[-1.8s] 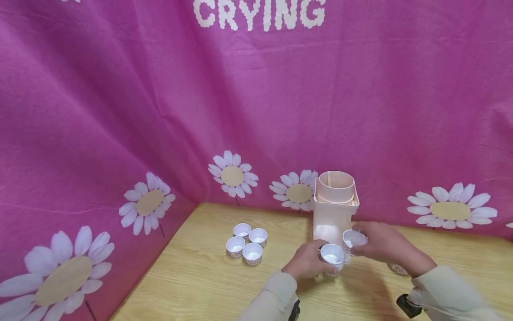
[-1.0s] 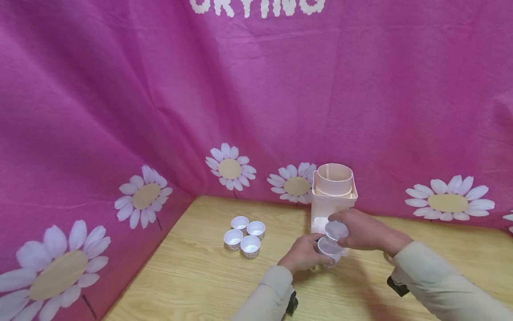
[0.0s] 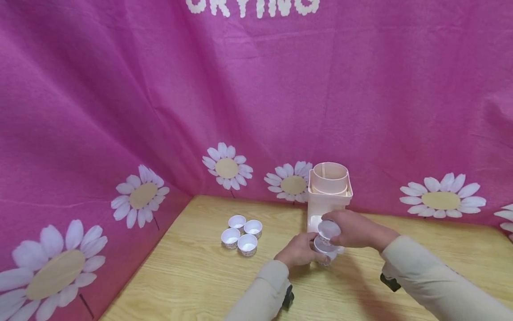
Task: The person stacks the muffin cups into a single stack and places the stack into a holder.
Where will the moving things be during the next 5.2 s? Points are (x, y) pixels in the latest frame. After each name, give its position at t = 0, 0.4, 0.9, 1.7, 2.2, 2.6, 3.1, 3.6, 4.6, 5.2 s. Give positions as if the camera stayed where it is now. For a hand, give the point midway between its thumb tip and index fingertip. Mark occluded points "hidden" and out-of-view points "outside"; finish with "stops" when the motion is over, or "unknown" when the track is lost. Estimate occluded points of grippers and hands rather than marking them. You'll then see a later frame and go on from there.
white paper muffin cup: (329, 231) (329, 232) (328, 234) (325, 243) stops
right hand: (326, 229) (327, 231) (326, 232) (326, 232) (345, 232) (371, 234) (388, 235) (388, 240) (387, 245) unknown

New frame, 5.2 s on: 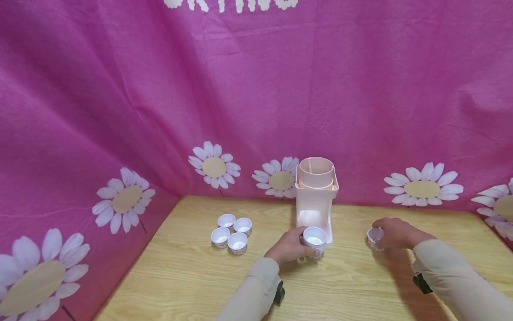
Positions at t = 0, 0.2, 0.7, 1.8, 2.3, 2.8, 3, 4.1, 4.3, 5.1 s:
white paper muffin cup: (376, 238) (375, 238) (374, 234) (364, 228) (356, 226) (350, 222) (347, 221) (320, 225) (319, 225) (317, 228)

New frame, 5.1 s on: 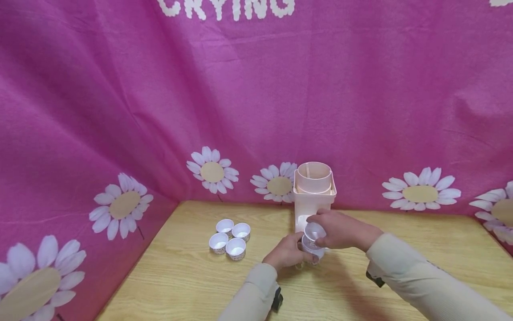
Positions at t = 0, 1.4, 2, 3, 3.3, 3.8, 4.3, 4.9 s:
white paper muffin cup: (315, 234) (314, 236) (314, 240) (311, 245) stops
left hand: (317, 247) (318, 247) (317, 246) (288, 246) (265, 246) (251, 241) (234, 240) (213, 235)
right hand: (313, 230) (312, 233) (316, 233) (328, 233) (320, 237) (309, 239) stops

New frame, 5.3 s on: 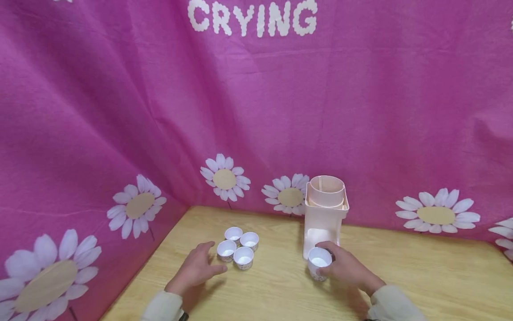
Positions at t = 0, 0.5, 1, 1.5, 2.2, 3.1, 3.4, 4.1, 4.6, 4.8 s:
white paper muffin cup: (226, 251) (227, 250) (225, 251) (226, 252) (220, 232) (314, 243) (322, 249) (323, 257) stops
left hand: (225, 250) (231, 244) (233, 249) (231, 253) (227, 226) (320, 236) (326, 244) (326, 251) (326, 256) (327, 258)

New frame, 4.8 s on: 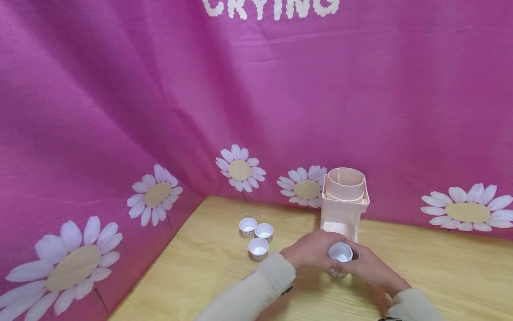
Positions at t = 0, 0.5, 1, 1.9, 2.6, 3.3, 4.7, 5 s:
white paper muffin cup: (248, 226) (248, 226) (248, 226) (249, 227) (248, 226) (241, 224) (283, 214) (305, 221)
left hand: (344, 253) (301, 215) (248, 208) (255, 222) (254, 224) (248, 222) (293, 213) (312, 217)

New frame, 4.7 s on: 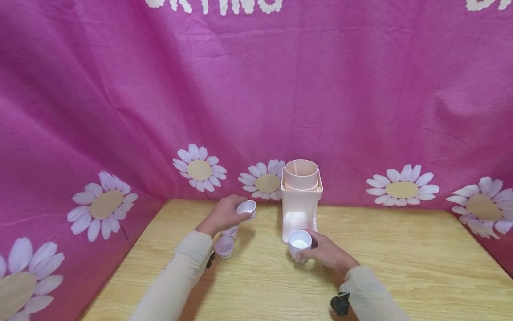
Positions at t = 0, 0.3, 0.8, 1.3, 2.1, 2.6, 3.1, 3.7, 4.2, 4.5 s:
white paper muffin cup: (247, 210) (267, 214) (283, 216) (294, 224) (299, 231) (300, 233) (300, 234) (300, 241) stops
left hand: (256, 207) (274, 210) (288, 212) (299, 220) (304, 227) (305, 227) (305, 226) (293, 221) (259, 216) (242, 216)

